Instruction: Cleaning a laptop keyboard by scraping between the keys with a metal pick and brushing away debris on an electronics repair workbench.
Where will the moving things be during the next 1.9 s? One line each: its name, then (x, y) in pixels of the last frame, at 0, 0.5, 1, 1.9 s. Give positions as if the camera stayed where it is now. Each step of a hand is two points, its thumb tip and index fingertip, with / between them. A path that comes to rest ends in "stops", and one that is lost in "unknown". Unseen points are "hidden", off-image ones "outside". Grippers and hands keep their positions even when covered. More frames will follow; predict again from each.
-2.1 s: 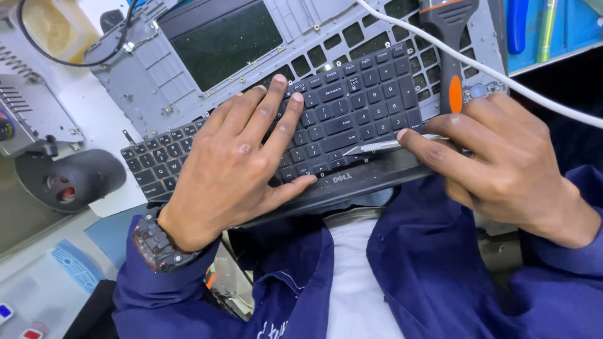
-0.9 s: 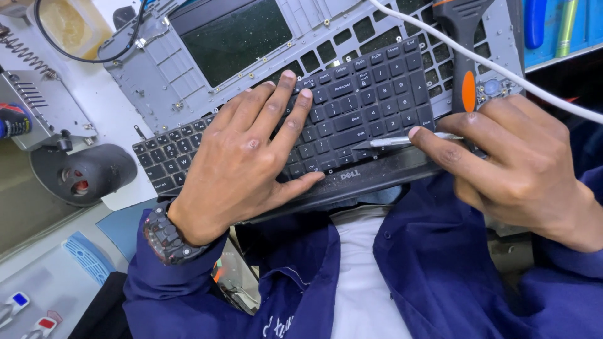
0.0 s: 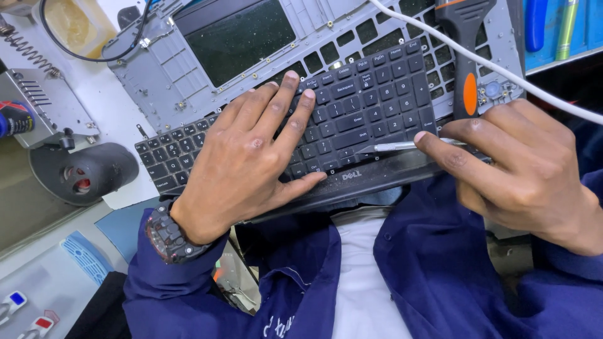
silver metal pick: (419, 144) (410, 147) (388, 155) (389, 160)
black laptop keyboard: (287, 129) (271, 139) (267, 143) (267, 146)
right hand: (445, 147)/(423, 135) (454, 135)/(412, 143) (424, 153)/(390, 151) (432, 153)/(390, 157)

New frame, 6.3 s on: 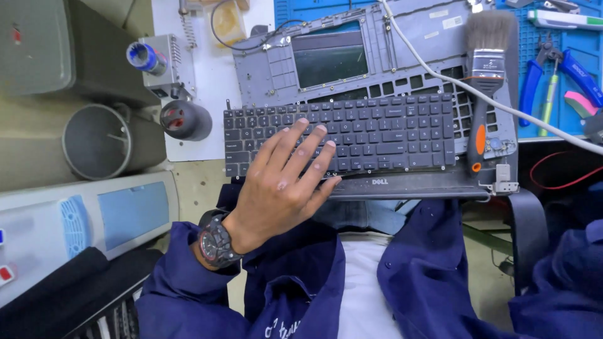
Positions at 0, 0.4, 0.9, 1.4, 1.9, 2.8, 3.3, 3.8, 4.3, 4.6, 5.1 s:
silver metal pick: hidden (415, 172) (381, 146) (360, 125) (355, 124) (354, 126) (355, 125) (355, 126) (358, 125) (357, 128) (356, 130)
black laptop keyboard: (339, 137) (330, 134) (320, 131) (304, 127) (303, 130) (304, 128) stops
left hand: (341, 172)/(331, 145) (339, 170)/(320, 118) (341, 183)/(300, 95) (332, 180)/(277, 89) (333, 177)/(287, 90) (335, 173)/(290, 90) stops

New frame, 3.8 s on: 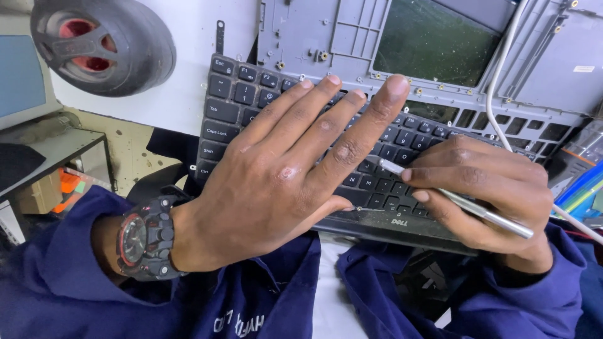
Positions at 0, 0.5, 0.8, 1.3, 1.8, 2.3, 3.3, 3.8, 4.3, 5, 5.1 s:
silver metal pick: (449, 195) (456, 200) (453, 205) (452, 209) (451, 206) (451, 207) (460, 208) (456, 219) (426, 232) (403, 241) (404, 244)
left hand: (358, 208)/(390, 104) (361, 211)/(392, 104) (359, 213)/(394, 103) (359, 215)/(394, 104) (357, 215)/(394, 103) (358, 214)/(396, 104) (358, 217)/(396, 106) (360, 211)/(395, 109) (363, 220)/(396, 121) (362, 216)/(391, 117) (360, 217)/(394, 116)
right hand: (412, 191)/(406, 179) (420, 191)/(412, 185) (415, 196)/(407, 191) (416, 200)/(408, 194) (412, 201)/(406, 194) (416, 204)/(407, 196) (424, 199)/(416, 201) (416, 211)/(408, 209) (396, 228)/(389, 213) (374, 226)/(365, 218) (374, 228)/(367, 221)

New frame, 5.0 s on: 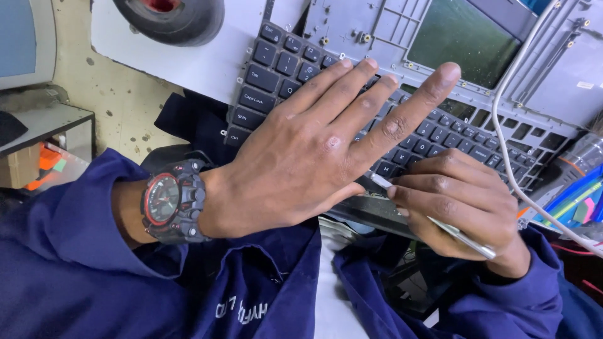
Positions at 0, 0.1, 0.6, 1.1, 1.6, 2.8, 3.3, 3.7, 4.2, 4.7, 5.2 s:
silver metal pick: (428, 215) (429, 218) (393, 219) (446, 266) (430, 235) (482, 236) (455, 207) (440, 201) (433, 203) (440, 203) (445, 203)
black laptop keyboard: (373, 134) (373, 135) (376, 137) (369, 146) (381, 148) (384, 145) (397, 147) (398, 148) (399, 148) stops
left hand: (375, 201)/(439, 88) (373, 203)/(442, 88) (370, 168)/(440, 94) (369, 202)/(431, 102) (365, 201)/(442, 102) (366, 200)/(438, 102) (368, 202)/(443, 100) stops
right hand: (400, 200)/(390, 194) (400, 202)/(392, 197) (370, 213)/(379, 213) (413, 249)/(412, 236) (409, 229)/(408, 214) (454, 234)/(454, 217) (461, 217)/(473, 224) (453, 210)/(437, 189) (441, 209)/(429, 193) (449, 208)/(435, 194) (458, 199)/(443, 192)

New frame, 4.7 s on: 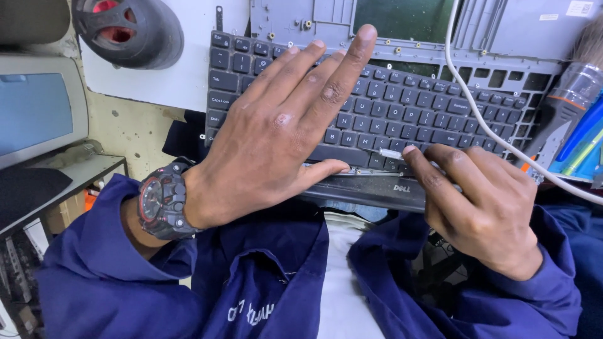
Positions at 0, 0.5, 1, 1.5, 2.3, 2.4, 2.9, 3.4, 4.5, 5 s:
silver metal pick: (415, 158) (419, 157) (422, 157) (417, 159) (415, 158) (423, 149) (421, 111) (459, 59) (417, 160) (414, 138)
black laptop keyboard: (358, 113) (358, 113) (361, 114) (360, 114) (355, 115) (356, 115) (388, 126) (401, 124) (342, 126) (343, 125)
left hand: (351, 179)/(362, 49) (351, 177)/(364, 49) (352, 179)/(365, 49) (351, 178)/(364, 50) (350, 179)/(360, 53) (350, 179)/(359, 52) (352, 176)/(369, 56) (355, 174)/(375, 55) (352, 179)/(349, 58) (350, 178)/(351, 57)
right hand: (423, 161)/(408, 151) (430, 151)/(416, 147) (422, 156)/(416, 148) (425, 156)/(408, 146) (423, 156)/(400, 147) (433, 150)/(408, 140) (424, 98)/(415, 115) (418, 90)/(413, 110) (413, 163)/(411, 158) (438, 136)/(412, 140)

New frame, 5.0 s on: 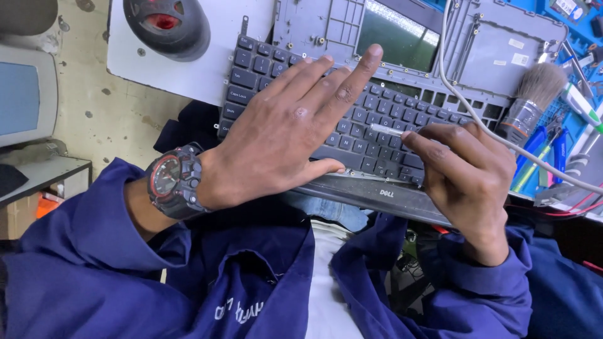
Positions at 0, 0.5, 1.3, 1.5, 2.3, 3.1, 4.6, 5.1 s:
silver metal pick: (411, 137) (406, 136) (413, 150) (410, 160) (382, 179) (417, 117) (576, 113) hidden
black laptop keyboard: (352, 121) (350, 120) (349, 118) (357, 121) (362, 123) (359, 125) (374, 143) (369, 142)
paintbrush with gray and orange handle: (515, 127) (515, 127) (515, 127) (515, 127) (515, 127) (515, 127) (515, 127) (539, 141)
left hand: (349, 174)/(374, 58) (348, 174)/(372, 59) (349, 173)/(371, 57) (347, 175)/(374, 58) (343, 177)/(375, 63) (346, 176)/(373, 59) (347, 179)/(383, 63) (359, 189)/(417, 104)
right hand: (430, 135)/(408, 139) (429, 131)/(403, 138) (425, 151)/(412, 153) (415, 172)/(408, 167) (374, 189)/(379, 177) (411, 125)/(408, 108) (567, 140)/(584, 117) (530, 170)/(577, 135)

